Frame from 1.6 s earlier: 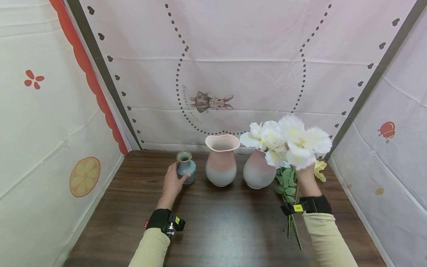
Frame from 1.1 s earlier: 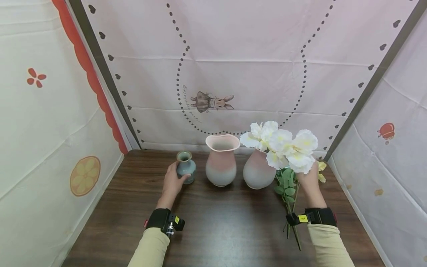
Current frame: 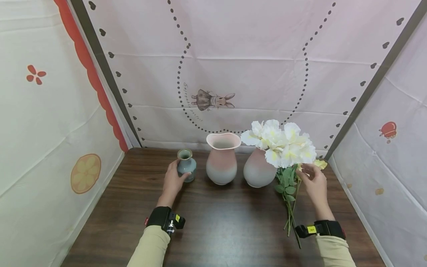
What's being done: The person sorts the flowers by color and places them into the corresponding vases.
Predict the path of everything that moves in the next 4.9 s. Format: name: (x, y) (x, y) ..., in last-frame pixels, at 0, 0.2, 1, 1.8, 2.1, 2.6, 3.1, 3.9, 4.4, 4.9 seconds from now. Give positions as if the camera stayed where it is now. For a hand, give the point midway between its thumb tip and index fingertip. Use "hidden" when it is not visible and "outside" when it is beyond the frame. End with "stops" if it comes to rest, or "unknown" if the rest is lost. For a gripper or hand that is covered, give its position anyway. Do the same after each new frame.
right hand: (290, 166) (291, 168) (293, 175) (290, 184) (290, 187) (286, 192) (285, 197) (283, 205) stops

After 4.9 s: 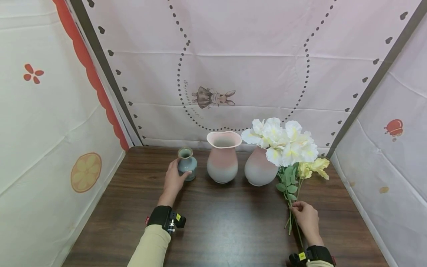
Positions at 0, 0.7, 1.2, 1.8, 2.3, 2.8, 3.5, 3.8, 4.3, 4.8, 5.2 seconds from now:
light blue rose stem: (289, 178) (289, 178) (289, 178) (289, 178) (290, 176) (294, 174) (309, 165) (316, 160) (329, 156) (337, 147) (335, 142)
right hand: (283, 206) (283, 206) (281, 205) (282, 204) (282, 202) (283, 196) (289, 188) (293, 186) (302, 187) (304, 182) (298, 178)

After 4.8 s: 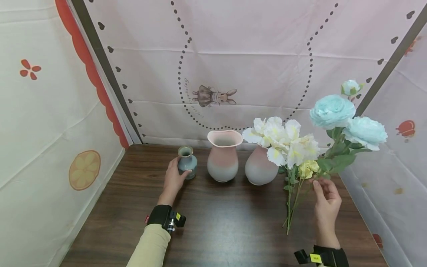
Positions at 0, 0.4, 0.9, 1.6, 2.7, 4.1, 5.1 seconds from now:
light blue rose stem: (338, 144) (337, 139) (331, 130) (313, 115) (281, 87) (245, 83) (217, 122)
right hand: (305, 179) (300, 175) (292, 168) (277, 156) (248, 131) (227, 121) (231, 126)

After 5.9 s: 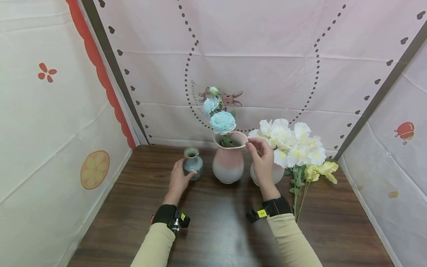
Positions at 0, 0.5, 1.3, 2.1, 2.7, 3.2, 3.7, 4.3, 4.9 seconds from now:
right hand: (240, 140) (241, 152) (247, 165) (259, 171) (268, 173) (274, 176) (284, 180) (290, 183) (291, 190)

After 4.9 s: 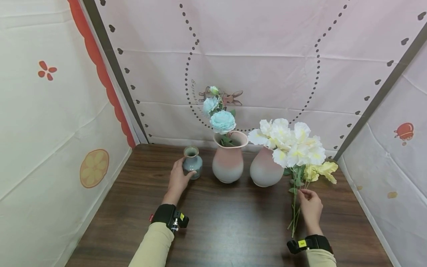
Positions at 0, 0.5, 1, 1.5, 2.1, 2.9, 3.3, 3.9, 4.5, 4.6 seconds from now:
light blue rose stem: (297, 177) (297, 177) (297, 178) (295, 177) (296, 176) (302, 170) (311, 162) (329, 144) (348, 138) (351, 136)
right hand: (291, 189) (288, 192) (286, 193) (284, 193) (285, 191) (291, 183) (294, 177) (306, 171) (318, 168) (320, 168)

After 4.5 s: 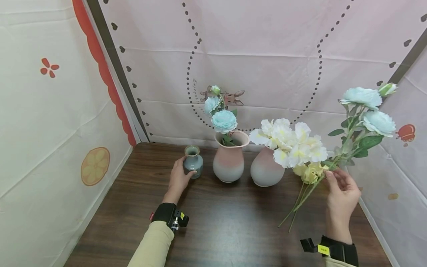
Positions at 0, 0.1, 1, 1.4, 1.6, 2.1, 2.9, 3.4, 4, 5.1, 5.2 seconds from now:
light blue rose stem: (351, 139) (354, 137) (339, 123) (319, 115) (310, 111) (293, 98) (282, 76) (281, 74) (263, 80) (247, 89) (242, 97)
right hand: (319, 169) (321, 168) (302, 162) (288, 154) (281, 150) (266, 136) (254, 116) (253, 109) (245, 112) (236, 122) (235, 124)

